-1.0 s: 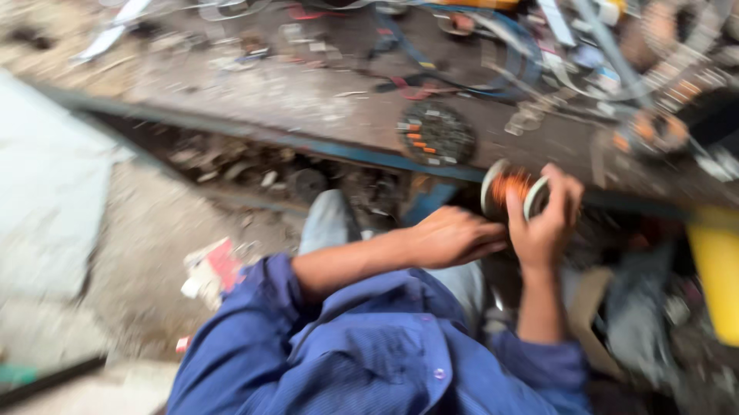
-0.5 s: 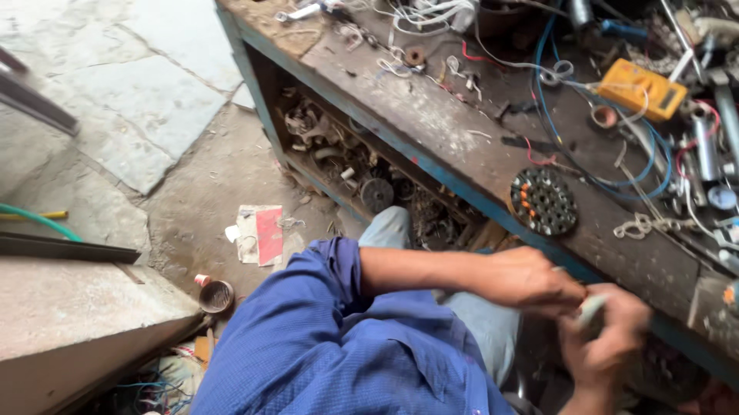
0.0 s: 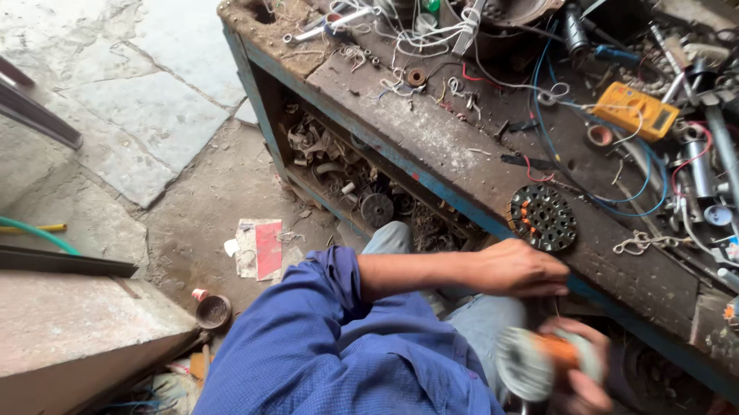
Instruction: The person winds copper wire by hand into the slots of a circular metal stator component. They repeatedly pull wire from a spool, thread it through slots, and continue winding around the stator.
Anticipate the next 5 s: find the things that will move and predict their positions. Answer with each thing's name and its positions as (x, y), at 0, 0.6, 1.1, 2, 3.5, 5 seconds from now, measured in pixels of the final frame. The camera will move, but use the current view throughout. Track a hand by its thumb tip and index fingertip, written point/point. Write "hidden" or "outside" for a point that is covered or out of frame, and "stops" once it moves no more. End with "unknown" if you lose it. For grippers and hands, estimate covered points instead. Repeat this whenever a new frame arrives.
spool of copper wire: (551, 359) (659, 351) (690, 369) (665, 366) (594, 386) (701, 359)
left hand: (558, 299)/(544, 286) (539, 349)/(534, 336) (558, 374)/(551, 359) (577, 327)/(562, 312) (589, 288)/(576, 273) (538, 287)/(555, 280)
right hand: (580, 366)/(578, 329) (656, 361)/(663, 331) (696, 382)/(710, 370) (651, 360)/(715, 374) (620, 403)/(615, 364) (738, 373)/outside

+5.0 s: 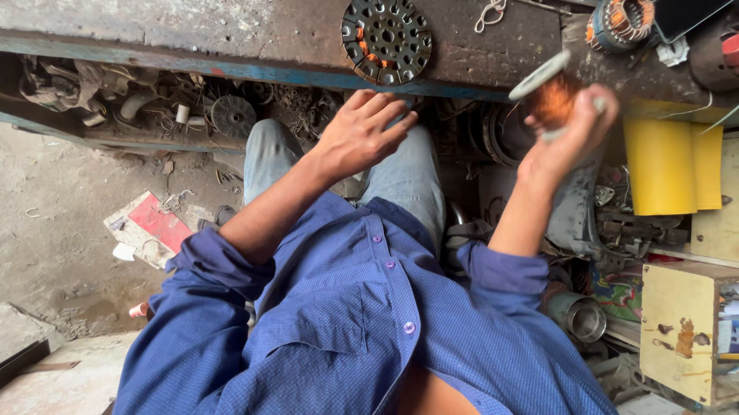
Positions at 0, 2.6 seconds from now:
spool of copper wire: (553, 99) (525, 10)
left hand: (399, 135)/(408, 117) (405, 121)/(407, 89)
right hand: (582, 95)/(586, 82) outside

